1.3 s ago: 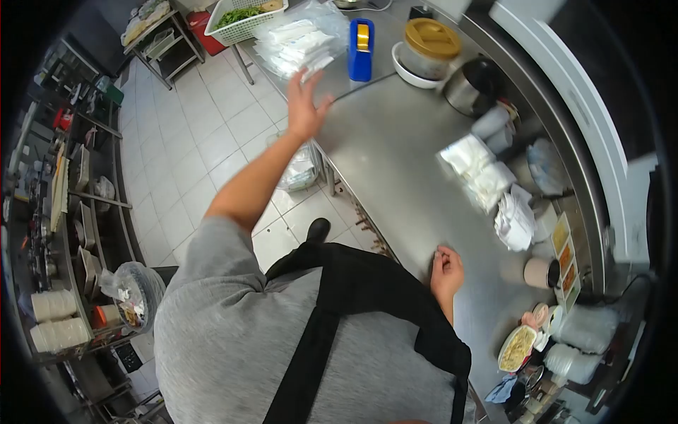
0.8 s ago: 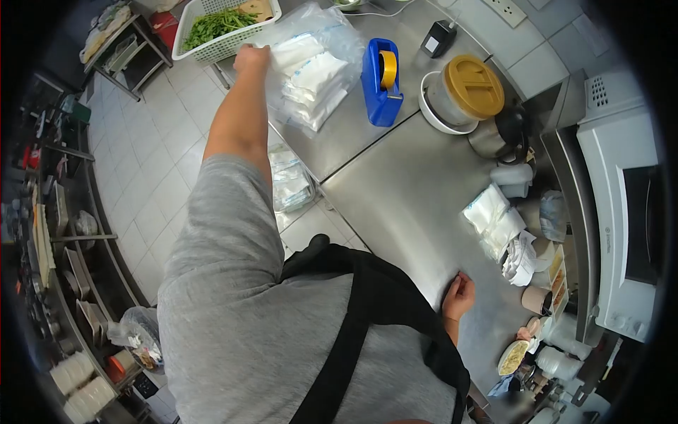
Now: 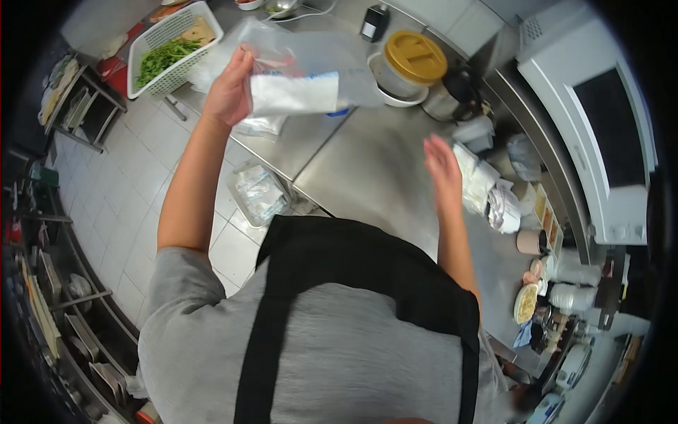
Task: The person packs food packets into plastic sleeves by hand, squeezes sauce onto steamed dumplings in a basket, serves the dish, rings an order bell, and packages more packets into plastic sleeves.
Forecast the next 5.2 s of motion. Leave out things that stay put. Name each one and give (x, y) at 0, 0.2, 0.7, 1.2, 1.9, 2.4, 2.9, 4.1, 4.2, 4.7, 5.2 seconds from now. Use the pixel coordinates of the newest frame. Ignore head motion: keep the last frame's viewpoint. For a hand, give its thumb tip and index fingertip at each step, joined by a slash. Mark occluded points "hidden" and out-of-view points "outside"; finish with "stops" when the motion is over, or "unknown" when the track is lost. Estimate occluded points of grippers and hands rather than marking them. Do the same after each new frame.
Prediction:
clear plastic sleeve with white packet: (309, 78) (381, 145) (411, 195) (395, 197) (388, 186) (395, 187) (399, 192) stops
folded white packet in plastic: (465, 161) (465, 161) (465, 161) (465, 161) (465, 161) (456, 168) (440, 158) stops
left hand: (249, 54)/(268, 45) (331, 106)/(349, 104) (349, 180)/(350, 183) (336, 179)/(334, 183) (351, 162)/(350, 152) (373, 178)/(385, 164) (374, 179)/(391, 172) (397, 192)/(410, 177) (396, 177)/(408, 161) (375, 227)/(395, 218) (384, 214)/(385, 208)
right hand: (425, 161)/(436, 137) (432, 130)/(434, 107) (446, 212)/(443, 208) (417, 229)/(418, 215) (425, 194)/(427, 198) (437, 198)/(440, 181) (426, 218)/(427, 220) (405, 224)/(408, 216) (404, 224)/(407, 215) (408, 220)/(408, 215) (415, 214)/(408, 207)

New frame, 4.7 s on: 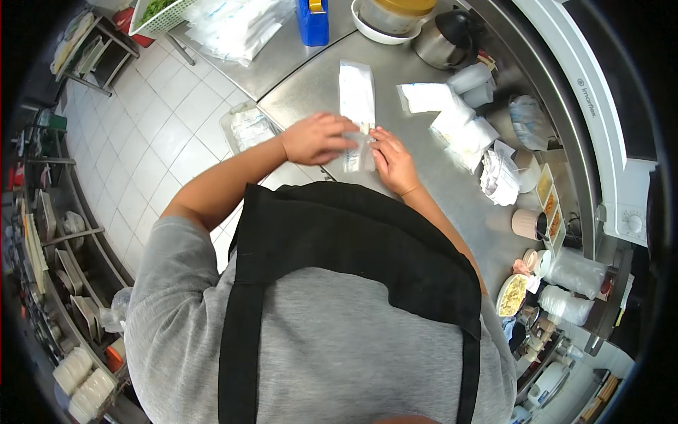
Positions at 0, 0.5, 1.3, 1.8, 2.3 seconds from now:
clear plastic sleeve with white packet: (357, 112) (357, 106) (360, 98) (361, 94) (296, 76)
left hand: (333, 153)/(355, 145) (345, 140)/(347, 134) (350, 114)/(341, 111) (348, 108)/(337, 100) (300, 89)/(273, 65)
right hand: (374, 152)/(374, 146) (383, 148)/(374, 136) (367, 122)/(374, 125) (360, 107)/(371, 107) (324, 66)/(326, 73)

